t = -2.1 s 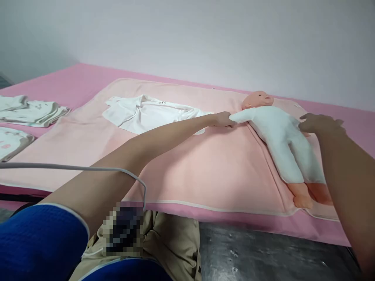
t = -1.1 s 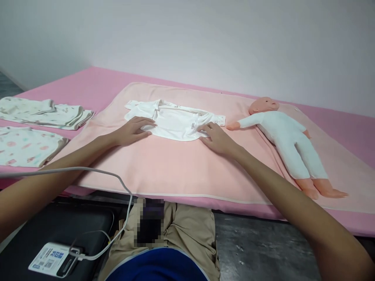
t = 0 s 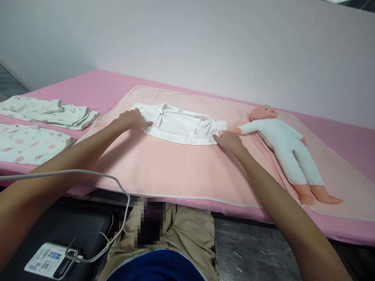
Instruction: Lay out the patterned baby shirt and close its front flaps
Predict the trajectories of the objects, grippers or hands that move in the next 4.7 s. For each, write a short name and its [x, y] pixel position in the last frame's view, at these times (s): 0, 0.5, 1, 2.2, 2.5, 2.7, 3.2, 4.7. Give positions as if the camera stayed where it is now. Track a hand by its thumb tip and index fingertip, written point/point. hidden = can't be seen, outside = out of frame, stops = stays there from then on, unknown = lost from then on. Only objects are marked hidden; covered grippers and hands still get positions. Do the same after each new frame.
white patterned baby shirt: [178, 125] [177, 125] [176, 125] [173, 151] [173, 152] [173, 152] stops
right hand: [214, 135]/[221, 139] [213, 137]/[218, 136] [212, 127]/[216, 129] [214, 175]/[208, 171] [193, 181]/[194, 174] [181, 178]/[187, 173] [182, 167]/[186, 171] [172, 161]/[179, 166]

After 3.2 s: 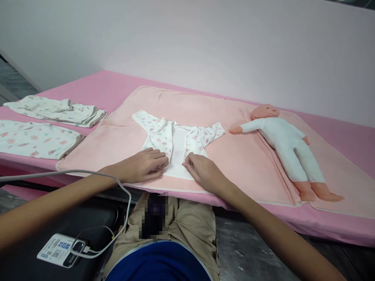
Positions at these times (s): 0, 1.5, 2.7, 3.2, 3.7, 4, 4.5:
left hand: [165, 171]/[161, 170] [179, 126]/[180, 121] [143, 112]/[135, 112] [133, 112]/[126, 109] [155, 174]/[171, 161] [146, 168]/[153, 163] [140, 169]/[140, 165]
right hand: [184, 162]/[188, 167] [175, 157]/[181, 162] [220, 127]/[226, 129] [233, 136]/[235, 135] [186, 178]/[192, 173] [185, 173]/[191, 171] [167, 163]/[164, 163]

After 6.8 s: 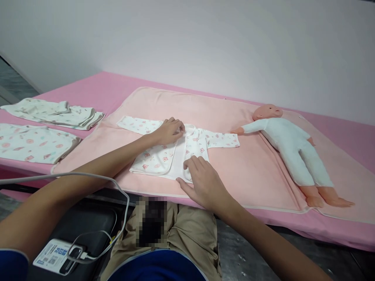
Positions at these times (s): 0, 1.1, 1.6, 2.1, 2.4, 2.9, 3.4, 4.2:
white patterned baby shirt: [175, 150] [174, 150] [175, 150] [174, 145] [179, 129] [188, 97] [182, 88] [163, 90]
left hand: [183, 133]/[182, 133] [175, 126]/[175, 118] [167, 126]/[161, 125] [171, 114]/[165, 116] [173, 76]/[165, 82] outside/[185, 12] unknown
right hand: [179, 176]/[183, 171] [184, 161]/[187, 161] [191, 132]/[197, 125] [196, 117]/[208, 123] [205, 83]/[219, 98] unknown

